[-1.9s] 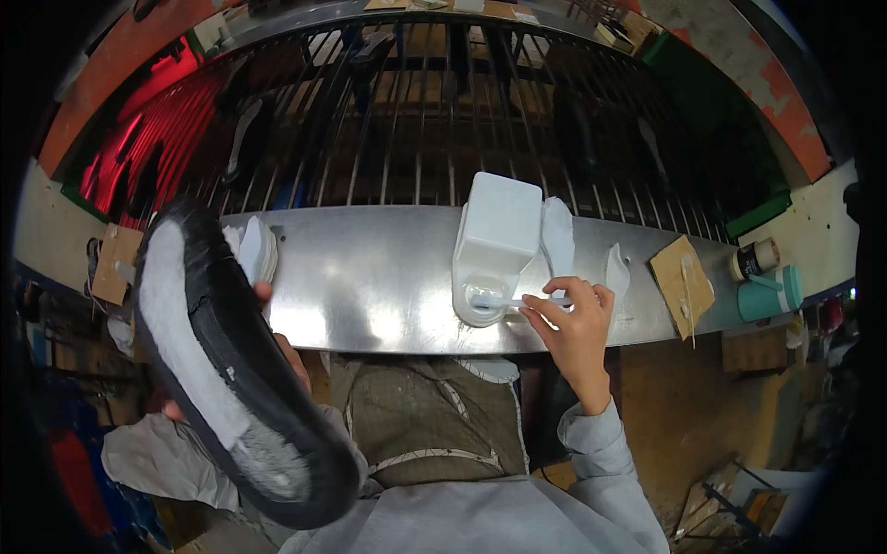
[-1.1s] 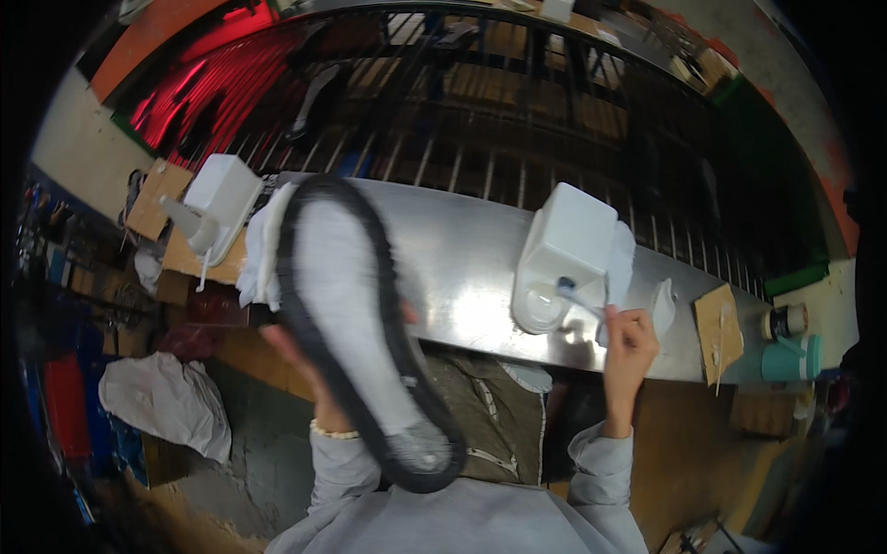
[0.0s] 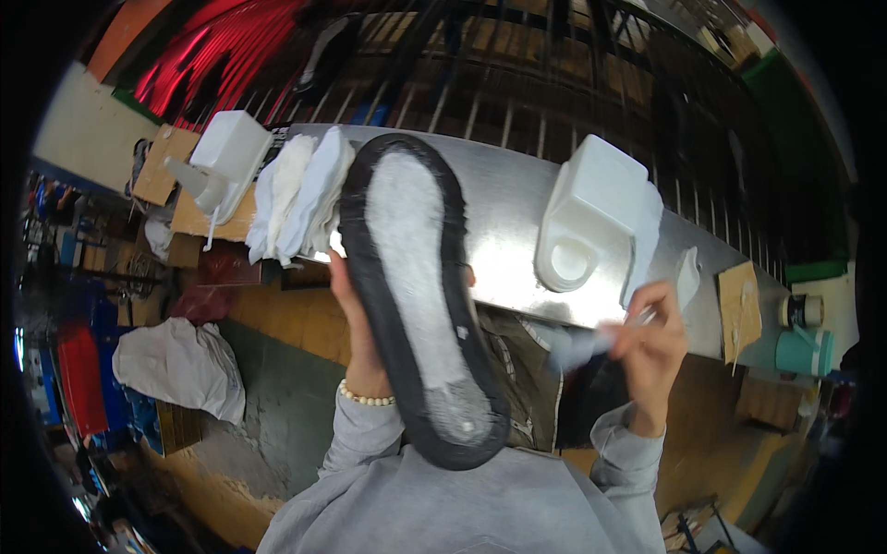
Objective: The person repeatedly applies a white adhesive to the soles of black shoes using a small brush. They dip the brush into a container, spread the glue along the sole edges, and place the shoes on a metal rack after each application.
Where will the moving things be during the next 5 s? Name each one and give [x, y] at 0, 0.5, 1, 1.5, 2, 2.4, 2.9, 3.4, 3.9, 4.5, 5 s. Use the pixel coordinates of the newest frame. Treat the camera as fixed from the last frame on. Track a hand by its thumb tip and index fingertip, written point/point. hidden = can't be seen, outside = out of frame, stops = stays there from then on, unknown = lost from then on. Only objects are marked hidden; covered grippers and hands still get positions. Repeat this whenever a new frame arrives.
black shoe with white sole pad: [419, 298] [298, 326] [348, 298] [440, 269] [494, 296] [519, 318] [514, 304] [496, 301] [474, 293] [415, 284] [445, 300]
small glue brush: [603, 337] [604, 274] [604, 282] [556, 333] [611, 272] [648, 210] [630, 332] [619, 363] [606, 371] [590, 360] [596, 325]
left hand: [312, 256]/[428, 220] [209, 254]/[316, 177] [280, 317]/[364, 201] [453, 400]/[438, 245] [493, 459]/[494, 257] [499, 480]/[529, 298] [498, 484]/[497, 250] [496, 480]/[457, 211] [491, 461]/[462, 233] [413, 395]/[412, 250] [467, 433]/[447, 247]
right hand: [593, 355]/[599, 324] [607, 286]/[618, 273] [621, 288]/[623, 283] [536, 364]/[581, 291] [579, 305]/[641, 239] [627, 243]/[681, 202] [597, 356]/[651, 268] [595, 385]/[639, 296] [588, 403]/[617, 325] [569, 387]/[597, 316] [565, 347]/[606, 266]

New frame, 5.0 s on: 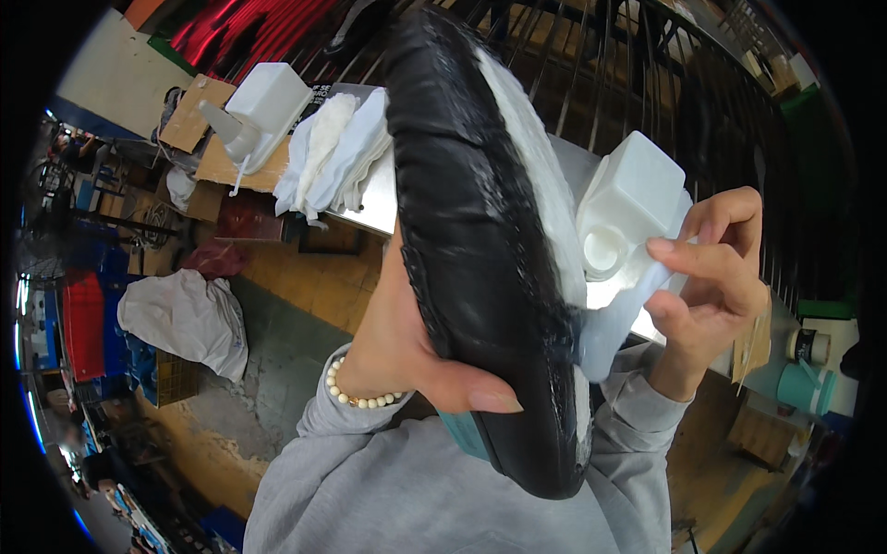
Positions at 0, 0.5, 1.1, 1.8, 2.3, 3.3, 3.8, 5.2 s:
black shoe with white sole pad: [488, 256] [426, 248] [454, 268] [479, 331] [467, 335] [469, 351] [473, 351] [395, 204]
small glue brush: [635, 301] [633, 376] [630, 358] [581, 313] [559, 320] [545, 307] [555, 314] [628, 272]
left hand: [491, 400]/[494, 205] [398, 320]/[406, 196] [348, 213]/[434, 186] [446, 218]/[541, 233] [456, 225]/[547, 239] [525, 264]/[607, 308] [533, 275]/[619, 325] [354, 155]/[286, 107]
right hand: [602, 320]/[650, 244] [604, 392]/[639, 324] [607, 381]/[636, 306] [562, 338]/[574, 262] [551, 330]/[559, 262] [554, 307]/[563, 257] [558, 310]/[564, 261] [643, 278]/[650, 278]

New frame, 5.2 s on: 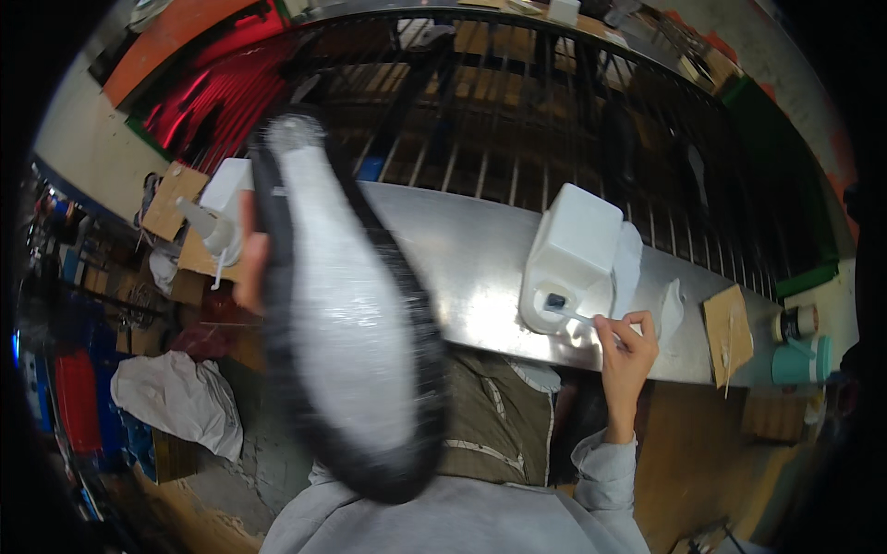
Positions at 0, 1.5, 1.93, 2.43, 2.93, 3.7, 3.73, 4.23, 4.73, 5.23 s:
black shoe with white sole pad: [346, 305] [493, 317] [451, 306] [390, 296] [402, 293] [410, 321] [411, 321] [408, 303] [414, 309] [409, 327]
small glue brush: [582, 317] [621, 328] [598, 387] [588, 392] [592, 337] [591, 405] [594, 396] [590, 397] [596, 369] [605, 382]
left hand: [309, 268]/[251, 230] [522, 366]/[491, 452] [503, 366]/[470, 425] [462, 301]/[391, 322] [476, 319]/[430, 332] [455, 293]/[409, 295] [456, 294]/[411, 294] [447, 281]/[402, 275] [449, 279]/[403, 269] [396, 268]/[337, 236]
right hand: [597, 319]/[604, 317] [591, 345]/[638, 265] [576, 396]/[611, 331] [558, 408]/[588, 345] [562, 361]/[606, 296] [566, 424]/[599, 359] [566, 417]/[602, 351] [564, 409]/[599, 343] [566, 393]/[606, 324] [590, 377]/[609, 346]

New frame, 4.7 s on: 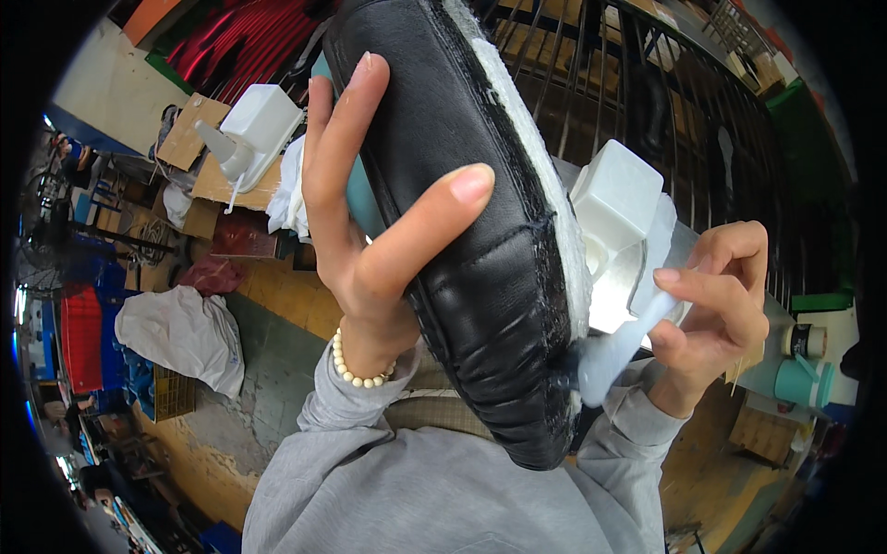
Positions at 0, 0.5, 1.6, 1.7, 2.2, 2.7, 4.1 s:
black shoe with white sole pad: [460, 222] [443, 252] [444, 231] [445, 231] [465, 246] [485, 288] [497, 326]
small glue brush: [642, 325] [635, 348] [598, 326] [600, 310] [616, 342] [611, 336] [584, 317]
left hand: [500, 197]/[459, 166] [436, 186]/[375, 139] [444, 192]/[388, 132] [453, 194]/[398, 134] [472, 205]/[424, 135] [493, 244]/[459, 164] [519, 326]/[516, 246]
right hand: [606, 348]/[657, 278] [620, 340]/[644, 310] [569, 355]/[609, 287] [570, 339]/[613, 272] [586, 372]/[621, 289] [579, 366]/[605, 277] [562, 350]/[584, 251]

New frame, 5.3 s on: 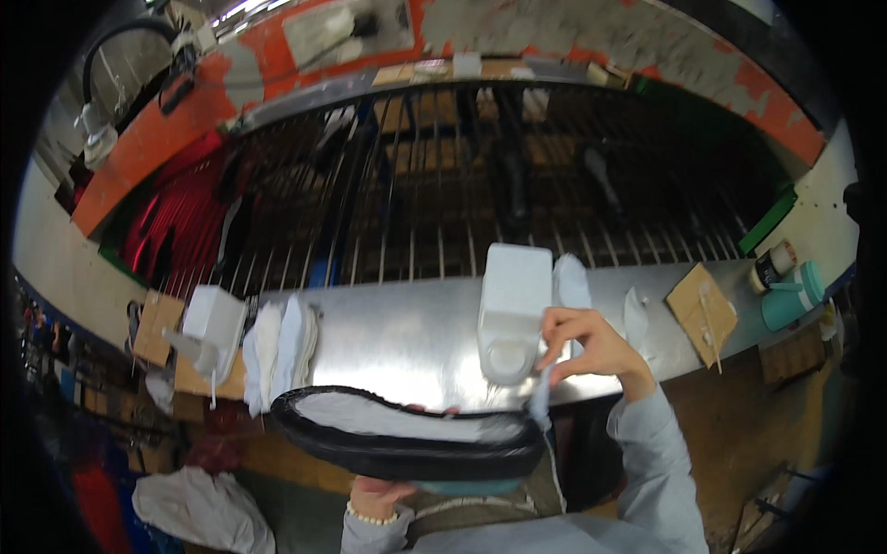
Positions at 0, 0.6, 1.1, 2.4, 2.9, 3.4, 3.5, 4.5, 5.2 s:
black shoe with white sole pad: [409, 436] [365, 282] [385, 217] [386, 189] [386, 189] [386, 189] [386, 189] [382, 201] [380, 195]
small glue brush: [546, 377] [677, 327] [672, 328] [662, 332] [667, 321] [671, 312] [671, 312] [671, 315] [673, 329]
black shoe with gray underside: [510, 177] [510, 177] [510, 177] [460, 201] [361, 387] [380, 360] [380, 348] stops
left hand: [349, 466]/[412, 402] [368, 279]/[397, 270] [370, 234]/[386, 228] [431, 189]/[441, 185] [314, 384]/[385, 352] [401, 361]/[361, 323] [407, 357]/[355, 316] [395, 256]/[359, 238] [391, 248]/[353, 228]
right hand: [549, 382]/[547, 365] [672, 341]/[667, 345] [669, 344]/[665, 350] [662, 346]/[659, 352] [666, 335]/[664, 339] [669, 327]/[672, 324] [668, 328]/[673, 322] [671, 341]/[671, 345] [667, 344]/[666, 346]

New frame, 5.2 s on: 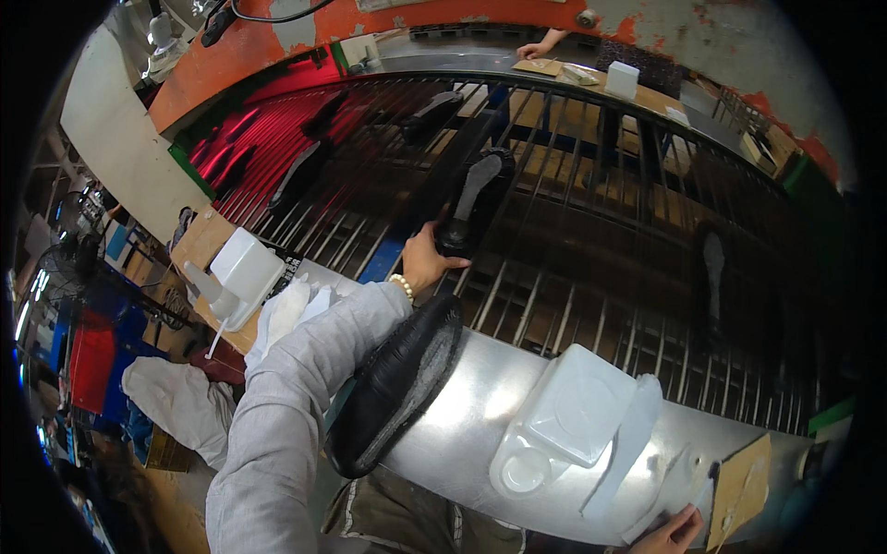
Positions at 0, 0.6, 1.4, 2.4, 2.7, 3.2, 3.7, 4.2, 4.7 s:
black shoe with white sole pad: [475, 201] [455, 202] stops
small glue brush: [704, 496] [707, 492] [561, 485] outside [462, 553] [558, 484] [555, 489] outside outside
black shoe with gray underside: [396, 385] [398, 383] [255, 460] [384, 491] [403, 500] [283, 471] [200, 464] [370, 474] [419, 516]
left hand: [466, 264]/[434, 223] [406, 409]/[392, 351] [182, 459]/[280, 433] [279, 476]/[377, 452] [301, 464]/[384, 442] [222, 428]/[343, 431] [149, 461]/[236, 415] outside/[372, 464] outside/[418, 527]
right hand: [688, 509]/[687, 507] [690, 507]/[686, 502] [567, 494]/[576, 489] outside outside/[490, 551] [564, 494]/[577, 486] [567, 502]/[583, 499] outside outside

